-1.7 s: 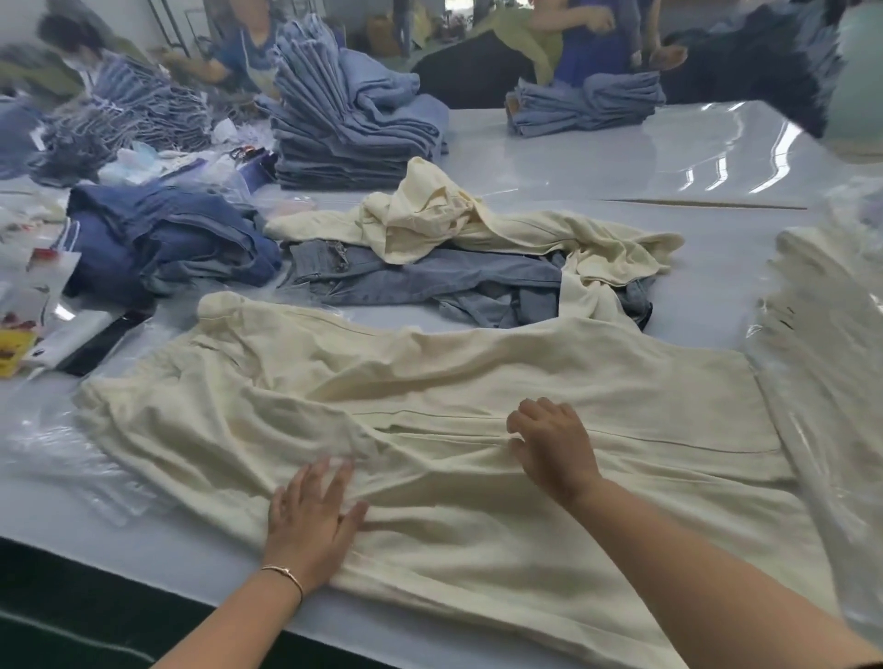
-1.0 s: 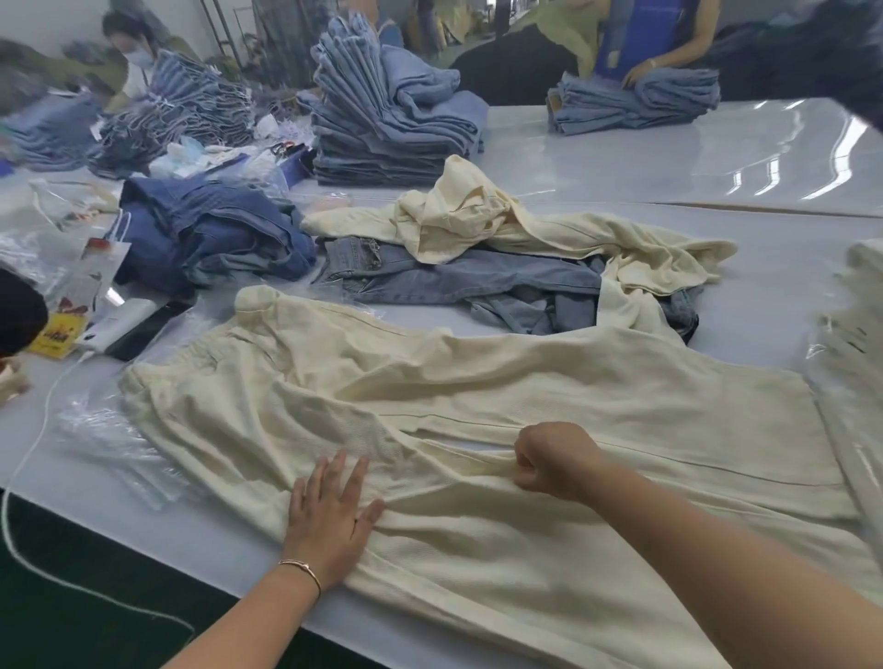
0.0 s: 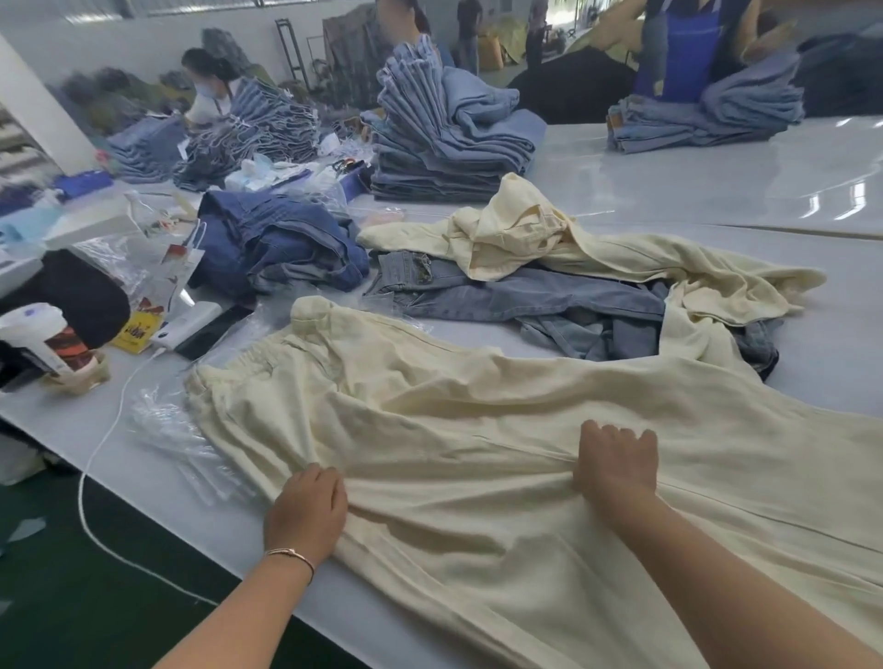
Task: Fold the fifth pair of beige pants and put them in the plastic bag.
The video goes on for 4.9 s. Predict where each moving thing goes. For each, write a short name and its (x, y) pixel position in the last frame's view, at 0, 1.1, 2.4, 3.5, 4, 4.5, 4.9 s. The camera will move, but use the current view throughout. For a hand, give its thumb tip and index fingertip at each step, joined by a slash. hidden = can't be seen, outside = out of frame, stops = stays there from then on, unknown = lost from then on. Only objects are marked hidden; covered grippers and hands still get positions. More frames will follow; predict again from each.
beige pants: (524, 483) (435, 429) (375, 402) (358, 456) (355, 444) (390, 468) (425, 472)
left hand: (337, 477)/(336, 492) (343, 308)/(344, 302) (251, 301)/(244, 288) (241, 319)/(259, 304) (288, 354)/(300, 332) (288, 356)/(302, 337) (363, 352)/(372, 346)
right hand: (597, 450)/(584, 442) (478, 364)/(483, 344) (395, 312)/(422, 332) (334, 390)/(344, 387) (366, 395)/(405, 367) (391, 422)/(409, 395) (664, 509)/(708, 498)

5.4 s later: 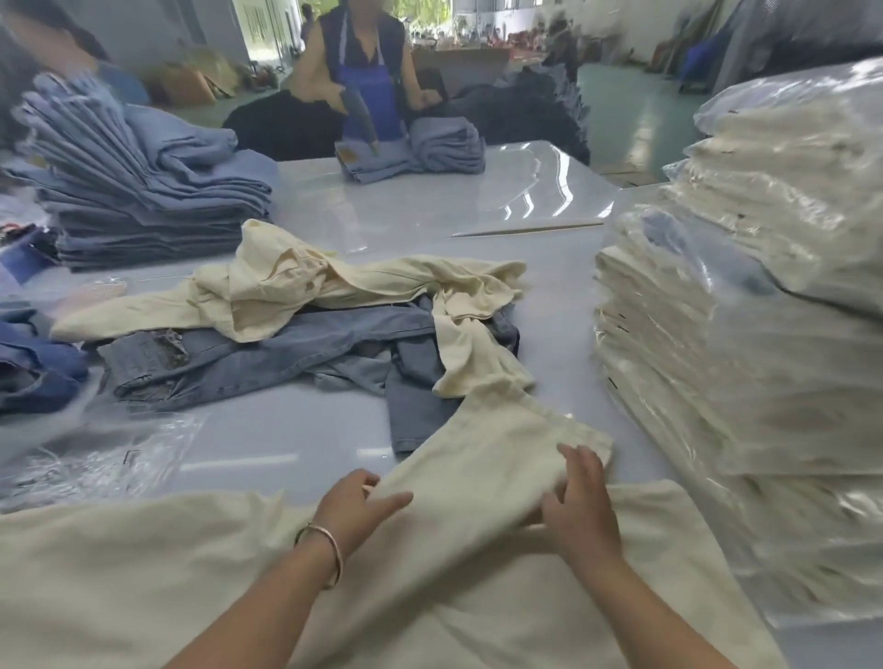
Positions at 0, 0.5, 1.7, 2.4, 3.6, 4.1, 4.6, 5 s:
beige pants: (359, 586) (387, 567) (335, 557) (347, 556) (318, 541) (310, 548) (278, 536) (159, 550)
left hand: (411, 494)/(387, 492) (433, 383)/(445, 376) (590, 635)/(621, 577) outside (226, 479)/(214, 460) (179, 532)/(164, 498) outside outside
right hand: (555, 489)/(560, 446) (514, 545)/(533, 503) (636, 517)/(591, 497) (533, 557)/(523, 495) (560, 418)/(547, 412) (341, 557)/(345, 517) (141, 600)/(112, 576) (28, 524)/(44, 501)

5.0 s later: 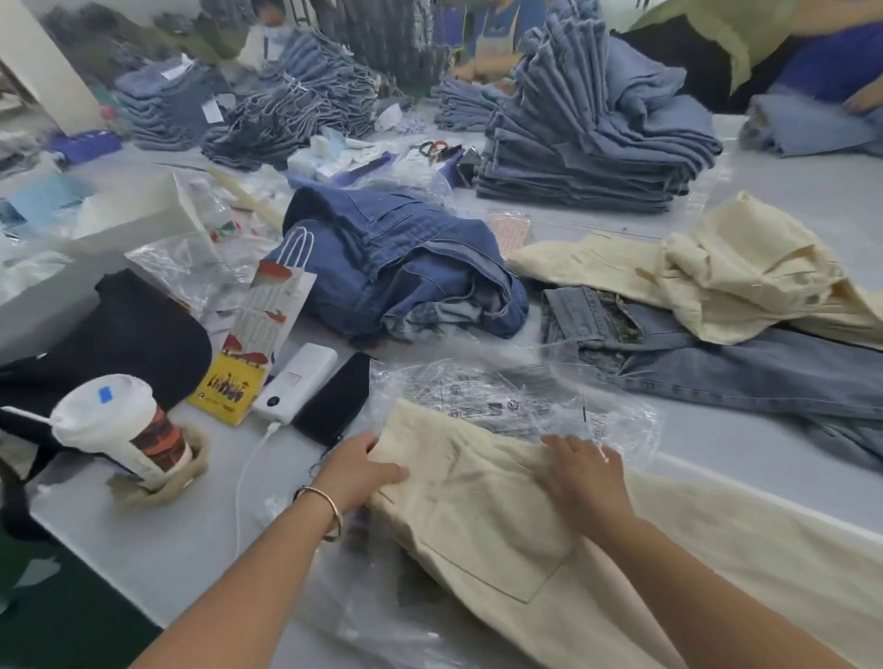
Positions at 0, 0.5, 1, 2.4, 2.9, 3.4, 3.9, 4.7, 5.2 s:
beige pants: (662, 566) (672, 575) (784, 630) outside (786, 621) (750, 600) (691, 580) (699, 586) (702, 597)
left hand: (408, 470)/(393, 457) (385, 452)/(373, 404) outside outside (842, 637)/outside outside (776, 608)/(745, 556) (694, 557)/(668, 560) (757, 594)/(737, 589)
right hand: (539, 462)/(538, 441) (636, 454)/(656, 417) outside outside outside outside outside outside outside

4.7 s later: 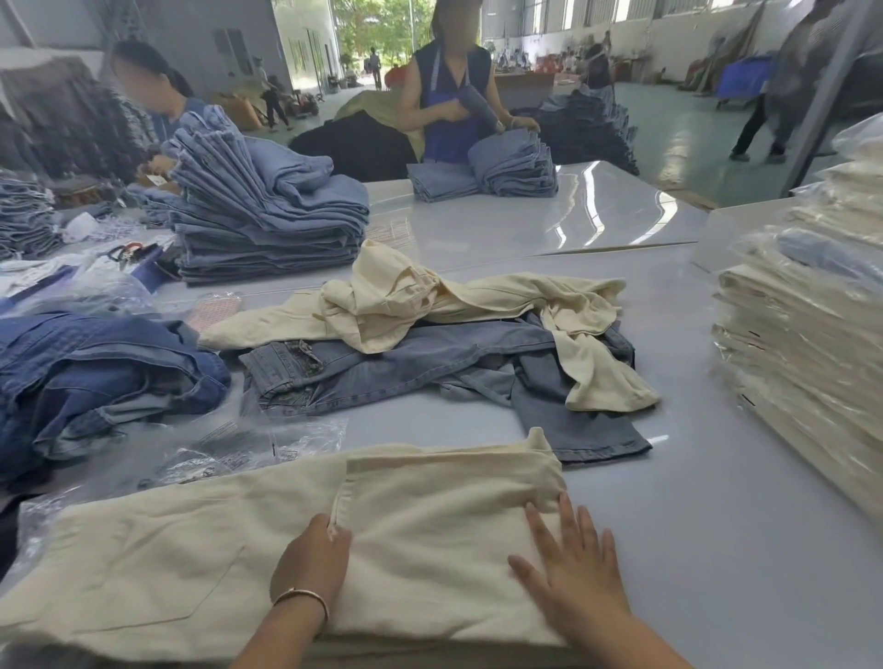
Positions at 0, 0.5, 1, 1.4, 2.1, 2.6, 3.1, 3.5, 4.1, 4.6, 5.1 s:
beige pants: (345, 545) (345, 552) (369, 548) (567, 511) (639, 509) (537, 530) (520, 552) (486, 563) (476, 558) (501, 538) (372, 557)
left hand: (346, 524)/(335, 537) (378, 527)/(374, 530) (600, 422)/(601, 444) outside/(875, 515) (882, 525)/(878, 501) (646, 627)/(633, 604) (628, 616)/(597, 628) (611, 664)/(605, 663) (581, 632)/(572, 633) (592, 504)/(579, 462) (419, 435)/(461, 478)
right hand: (511, 551)/(532, 496) (463, 572)/(472, 491) (614, 497)/(609, 444) outside outside outside outside outside outside outside (414, 529)/(426, 513)

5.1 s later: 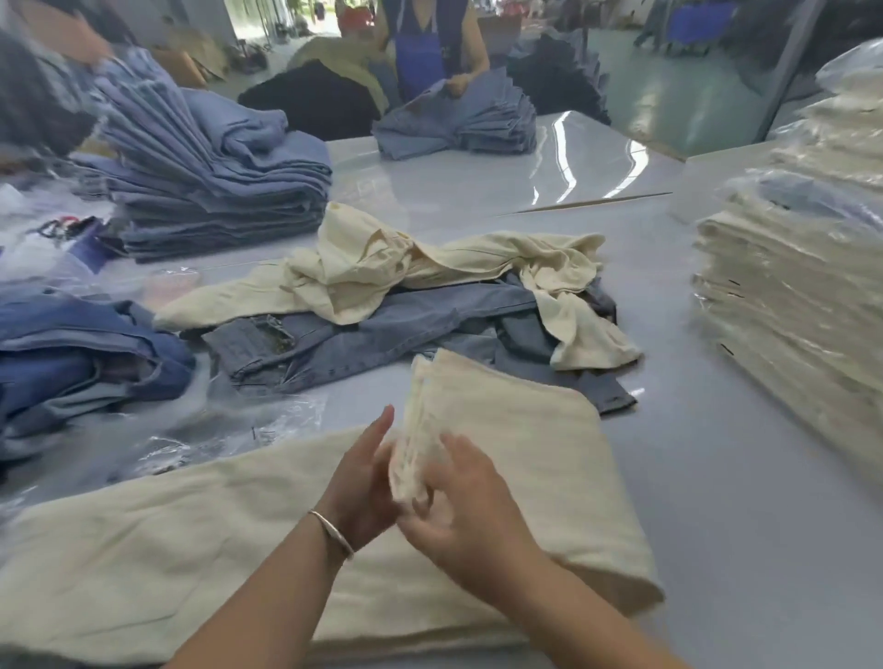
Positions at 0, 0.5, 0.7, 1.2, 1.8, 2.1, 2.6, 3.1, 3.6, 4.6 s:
beige pants: (359, 538) (322, 539) (325, 540) (341, 551) (333, 536) (340, 543) (360, 539) (313, 536) (274, 574) (457, 538)
left hand: (400, 408)/(447, 448) (353, 525)/(364, 508) (352, 517)/(362, 505) (337, 492)/(350, 478) (335, 545)/(339, 541) (328, 519)/(323, 517) (189, 585)/(184, 597) (32, 597)/(28, 620) (136, 471)/(128, 457) (346, 511)/(324, 514)
right hand: (401, 507)/(413, 489) (512, 651)/(493, 532) (527, 652)/(506, 536) (616, 572)/(569, 522) (558, 556)/(563, 503) (506, 449)/(521, 400) (399, 522)/(405, 463) (306, 528)/(321, 475) (308, 426)/(313, 429) (549, 510)/(555, 486)

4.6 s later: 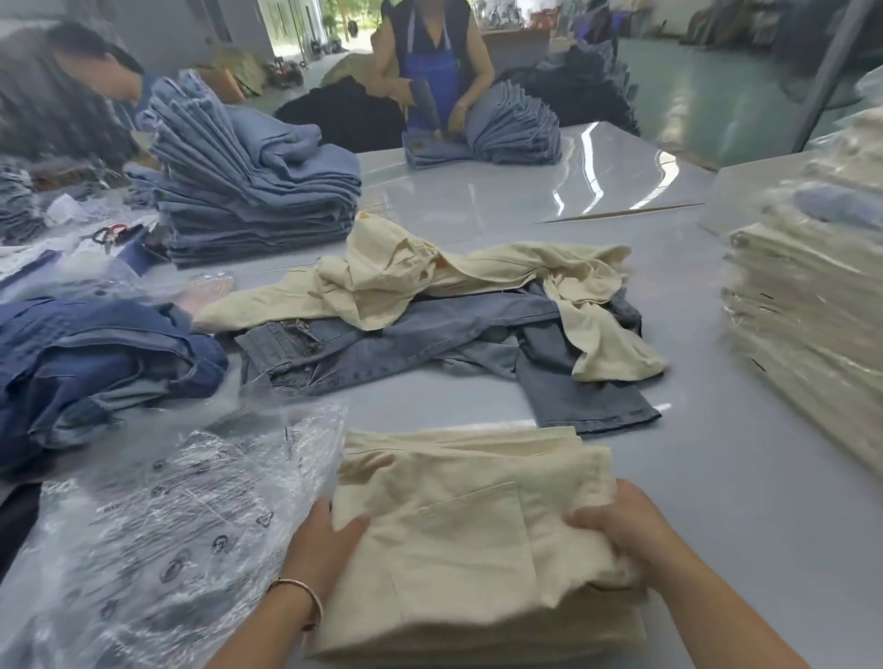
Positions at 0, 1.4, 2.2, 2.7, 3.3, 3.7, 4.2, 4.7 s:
beige pants: (476, 545) (532, 515) (524, 530) (499, 532) (525, 540) (541, 547) (502, 472) (435, 598)
clear plastic bag: (186, 531) (186, 531) (243, 521) (239, 528) (202, 540) (181, 557) (182, 559) (172, 611)
left hand: (368, 512)/(346, 514) (447, 495)/(423, 456) (178, 652)/(170, 593) outside (198, 623)/(202, 638) (296, 579)/(307, 575) (323, 599)/(327, 599) (256, 509)/(260, 518)
right hand: (570, 521)/(577, 497) (477, 494)/(478, 440) (470, 539)/(438, 445) (461, 517)/(448, 437) (494, 648)/(468, 473) (531, 610)/(470, 495) (487, 488)/(472, 436) (414, 638)/(391, 584)

